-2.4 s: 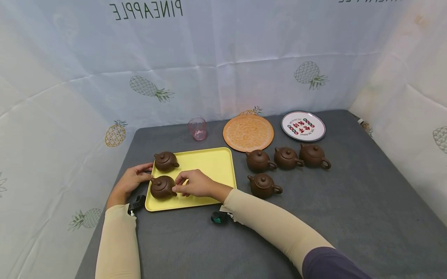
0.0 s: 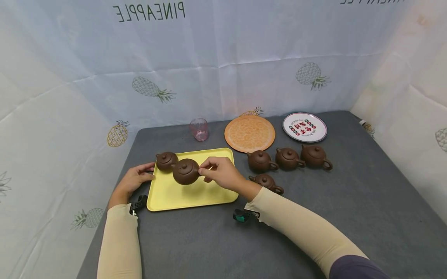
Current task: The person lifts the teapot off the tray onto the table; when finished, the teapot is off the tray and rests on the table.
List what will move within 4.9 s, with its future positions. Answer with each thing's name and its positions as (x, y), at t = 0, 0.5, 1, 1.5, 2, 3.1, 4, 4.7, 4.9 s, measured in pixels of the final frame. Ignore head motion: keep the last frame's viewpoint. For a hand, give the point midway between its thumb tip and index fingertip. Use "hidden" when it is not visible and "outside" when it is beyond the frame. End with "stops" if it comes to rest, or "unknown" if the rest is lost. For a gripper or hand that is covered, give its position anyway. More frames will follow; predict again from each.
brown clay teapot: (186, 171) (217, 161) (258, 159) (286, 170) (294, 181) stops
right hand: (198, 173) (233, 161) (277, 161) (306, 174) (314, 184) (308, 175) (201, 169) (175, 166) (172, 162)

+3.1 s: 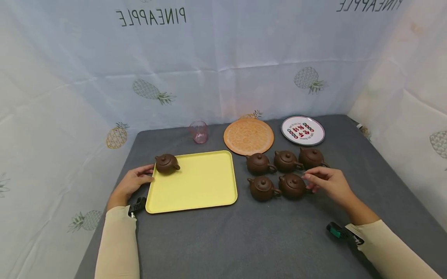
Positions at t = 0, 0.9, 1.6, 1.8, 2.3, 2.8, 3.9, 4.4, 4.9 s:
brown clay teapot: (166, 164) (166, 164) (166, 164) (166, 164) (166, 164) (166, 162) (222, 149) (262, 157) (303, 165)
right hand: (307, 177) (201, 171) (174, 167) (172, 164) (170, 165) (173, 163) (236, 147) (280, 155) (324, 167)

